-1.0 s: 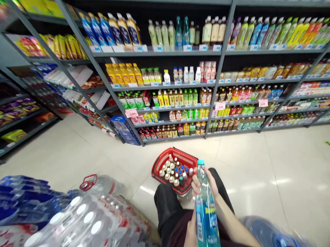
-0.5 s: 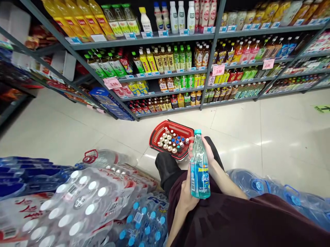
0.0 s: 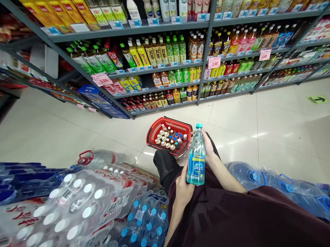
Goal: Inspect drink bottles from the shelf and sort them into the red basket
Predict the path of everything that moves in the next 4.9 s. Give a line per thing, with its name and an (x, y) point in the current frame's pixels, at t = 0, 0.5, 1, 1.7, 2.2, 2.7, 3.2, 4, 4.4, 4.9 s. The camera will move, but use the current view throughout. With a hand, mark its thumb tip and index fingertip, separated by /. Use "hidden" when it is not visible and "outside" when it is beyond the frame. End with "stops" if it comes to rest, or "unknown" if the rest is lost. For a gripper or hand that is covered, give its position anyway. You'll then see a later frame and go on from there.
right hand: (202, 127)/(192, 132) (201, 127)/(192, 133) (200, 128)/(192, 134) (199, 133)/(192, 132) (199, 133)/(191, 132) (199, 131)/(192, 132) (204, 132)/(194, 136) (203, 131)/(193, 138) (202, 131)/(192, 138) (200, 131)/(190, 138)

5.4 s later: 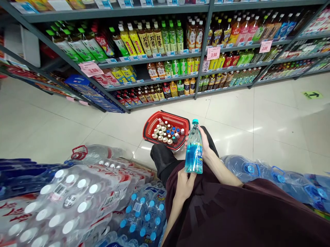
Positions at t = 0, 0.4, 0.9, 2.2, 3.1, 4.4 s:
left hand: (195, 169)/(197, 174) (193, 166)/(187, 157) (192, 168)/(186, 156) (190, 169)/(197, 161) (190, 169)/(196, 159) (203, 172)/(187, 154)

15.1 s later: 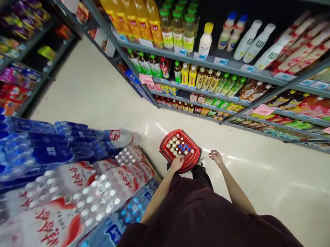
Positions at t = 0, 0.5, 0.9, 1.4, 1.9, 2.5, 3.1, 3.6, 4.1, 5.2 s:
teal drink bottle with blue label: hidden (183, 156) (183, 156) (183, 156) (184, 158) (183, 164) (183, 195) (179, 223) (188, 219) (178, 235)
left hand: (188, 160)/(186, 158) (178, 187)/(175, 185) (177, 194)/(172, 185) (172, 187)/(167, 180) (168, 180)/(164, 173) (169, 177)/(166, 171) (165, 188)/(169, 179) unknown
right hand: (209, 152)/(209, 153) (189, 175)/(190, 176) (192, 157)/(192, 157) (185, 159)/(186, 155) (183, 159)/(183, 157) (183, 166)/(184, 164) (182, 195)/(183, 191) (178, 217)/(178, 219) (187, 211)/(188, 215) (186, 238)/(172, 238)

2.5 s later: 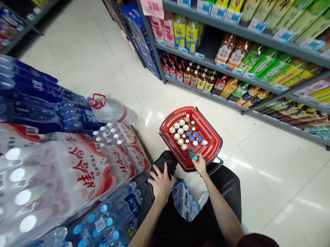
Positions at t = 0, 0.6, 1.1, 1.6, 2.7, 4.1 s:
teal drink bottle with blue label: (193, 156) (203, 228) outside outside outside outside
left hand: (169, 174)/(165, 162) (160, 193)/(168, 177) unknown
right hand: (193, 158)/(195, 157) (200, 225)/(201, 214) outside outside outside unknown

